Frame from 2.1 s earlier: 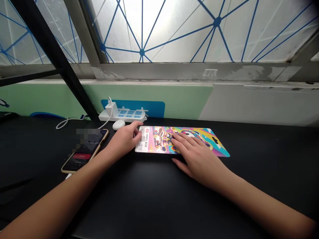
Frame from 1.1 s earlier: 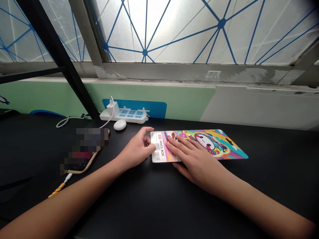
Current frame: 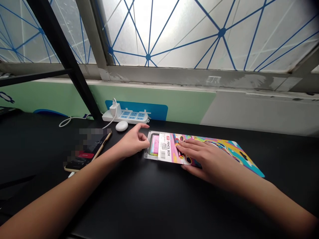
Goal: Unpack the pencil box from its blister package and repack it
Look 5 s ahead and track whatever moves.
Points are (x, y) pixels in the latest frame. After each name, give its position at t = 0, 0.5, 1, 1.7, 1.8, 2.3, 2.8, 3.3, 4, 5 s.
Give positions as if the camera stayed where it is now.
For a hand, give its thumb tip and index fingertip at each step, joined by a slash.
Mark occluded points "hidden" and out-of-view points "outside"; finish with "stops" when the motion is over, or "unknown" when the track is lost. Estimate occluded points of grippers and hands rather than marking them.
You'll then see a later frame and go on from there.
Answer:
colorful printed backing card: (203, 152) (203, 153) (204, 152) (190, 152) (191, 152) (202, 155) (203, 155) (208, 156) (227, 159) (242, 164)
clear plastic blister tray: (184, 149) (181, 150) (180, 150) (170, 147) (169, 148) (168, 152) (166, 152) (166, 153) (170, 153) (170, 151)
green cartoon pencil box: (182, 149) (180, 149) (179, 149) (168, 146) (167, 147) (165, 151) (163, 152) (163, 153) (166, 151) (167, 150)
left hand: (148, 145)/(150, 129) (150, 142)/(150, 131) (153, 139)/(151, 130) (139, 133)/(143, 132) (144, 134)/(144, 133) (152, 141)/(155, 139) (153, 142)/(155, 141) (155, 142)/(158, 141) (155, 143)/(157, 142) (152, 141)/(151, 139)
right hand: (186, 162)/(176, 148) (179, 162)/(174, 149) (173, 161)/(164, 148) (177, 159)/(169, 146) (176, 160)/(170, 148) (167, 166)/(156, 153) (163, 167)/(154, 158) (167, 170)/(156, 162) (193, 174)/(179, 163) (209, 175)/(195, 166)

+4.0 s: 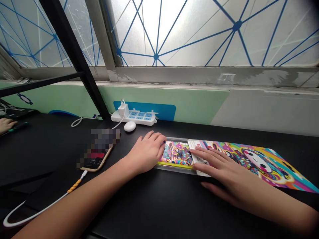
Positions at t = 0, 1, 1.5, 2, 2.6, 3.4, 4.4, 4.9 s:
colorful printed backing card: (243, 163) (261, 170) (243, 164) (228, 155) (245, 149) (188, 185) (182, 176) (184, 176)
clear plastic blister tray: (179, 155) (180, 154) (178, 154) (169, 147) (163, 143) (170, 148) (176, 146) (179, 146)
green cartoon pencil box: (175, 153) (176, 151) (172, 152) (163, 144) (158, 141) (167, 146) (172, 145) (175, 144)
left hand: (164, 145)/(165, 143) (161, 142)/(160, 140) (184, 160)/(179, 142) (177, 159)/(174, 138) (168, 147)/(168, 133) (177, 160)/(176, 145) (175, 154)/(177, 145) (170, 148)/(167, 138)
right hand: (205, 178)/(189, 166) (223, 180)/(206, 169) (210, 171)/(192, 159) (230, 165)/(205, 149) (266, 162)/(234, 143) (172, 195)/(163, 176) (176, 166)/(178, 172) (194, 151)/(193, 138)

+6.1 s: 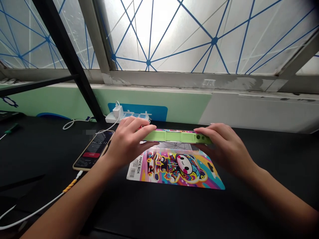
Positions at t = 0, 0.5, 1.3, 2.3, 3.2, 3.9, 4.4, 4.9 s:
green cartoon pencil box: (170, 136) (172, 172) (184, 182) (180, 166) (178, 171) (177, 170) (180, 171) (180, 171)
left hand: (156, 141)/(154, 130) (142, 180)/(149, 165) (144, 192)/(142, 145) (144, 165)/(146, 152) (151, 188)/(147, 155) (153, 193)/(148, 156) (154, 187)/(150, 156) (136, 174)/(146, 156)
right hand: (196, 143)/(195, 134) (205, 186)/(205, 182) (214, 156)/(210, 158) (209, 172)/(206, 158) (212, 163)/(213, 163) (171, 159)/(174, 160) (179, 158)/(182, 158) outside/(198, 220)

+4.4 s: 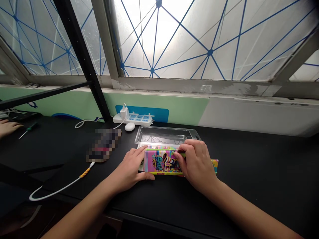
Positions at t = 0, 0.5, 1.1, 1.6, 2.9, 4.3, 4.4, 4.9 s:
colorful printed backing card: (174, 161) (174, 161) (174, 161) (174, 161) (171, 156) (219, 151) (218, 150) (223, 155)
clear plastic blister tray: (168, 137) (168, 137) (168, 137) (168, 137) (170, 137) (167, 141) (166, 142) (166, 149)
green cartoon pencil box: (178, 163) (179, 163) (178, 163) (181, 152) (167, 135) (165, 139) (164, 140) (165, 146)
left hand: (156, 177)/(153, 151) (140, 165)/(149, 151) (136, 151)/(146, 147) (155, 160)/(147, 130) (156, 140)/(161, 132) (157, 146)/(159, 138) (159, 143)/(158, 140) (158, 145)/(165, 141)
right hand: (177, 151)/(180, 151) (199, 230)/(193, 203) (215, 171)/(211, 160) (217, 170)/(223, 149) (181, 172)/(173, 158) (211, 137)/(219, 145) (209, 138)/(213, 142) (201, 143)/(206, 150)

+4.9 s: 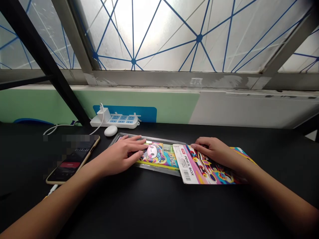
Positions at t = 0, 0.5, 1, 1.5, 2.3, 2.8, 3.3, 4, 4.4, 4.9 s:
colorful printed backing card: (217, 165) (221, 165) (222, 164) (210, 173) (214, 175) (177, 174) (165, 173) (171, 171) stops
clear plastic blister tray: (152, 155) (152, 157) (152, 157) (154, 163) (164, 170) (164, 171) hidden hidden hidden hidden
green cartoon pencil box: (150, 153) (150, 156) (150, 155) (152, 162) (161, 168) (160, 170) hidden hidden hidden hidden
left hand: (141, 153)/(150, 147) (145, 154)/(148, 149) (146, 156)/(150, 149) (156, 175)/(161, 156) (115, 127)/(133, 131) (110, 126)/(129, 132) (128, 149)/(132, 134) (136, 143)/(139, 137) (136, 144)/(142, 141) (138, 136)/(135, 145)
right hand: (191, 145)/(198, 153) (197, 145)/(205, 153) (201, 144)/(209, 151) (189, 147)/(200, 158) (197, 159)/(196, 157) (161, 154)/(166, 145) (163, 152)/(166, 139) (176, 153)/(180, 156) (176, 153)/(182, 156) (179, 151)/(183, 150)

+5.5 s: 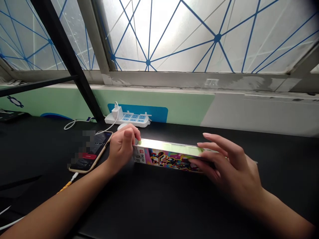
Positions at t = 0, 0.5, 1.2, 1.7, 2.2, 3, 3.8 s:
colorful printed backing card: (184, 161) (178, 162) (174, 160) (175, 160) (173, 160) (174, 156) (177, 143)
clear plastic blister tray: (182, 150) (175, 155) (173, 154) (173, 154) (172, 154) (173, 152) (177, 148)
green cartoon pencil box: (178, 150) (173, 154) (172, 153) (172, 153) (172, 153) (172, 151) (176, 148)
left hand: (129, 130)/(134, 148) (152, 141)/(157, 147) (158, 164)/(160, 143) (158, 164)/(160, 143) (158, 164)/(161, 143) (157, 162)/(163, 141) (154, 143)/(151, 122)
right hand: (196, 158)/(199, 158) (188, 169)/(186, 173) (183, 166)/(179, 159) (180, 168)/(169, 157) (182, 167)/(172, 158) (189, 162)/(187, 141) (197, 154)/(199, 137)

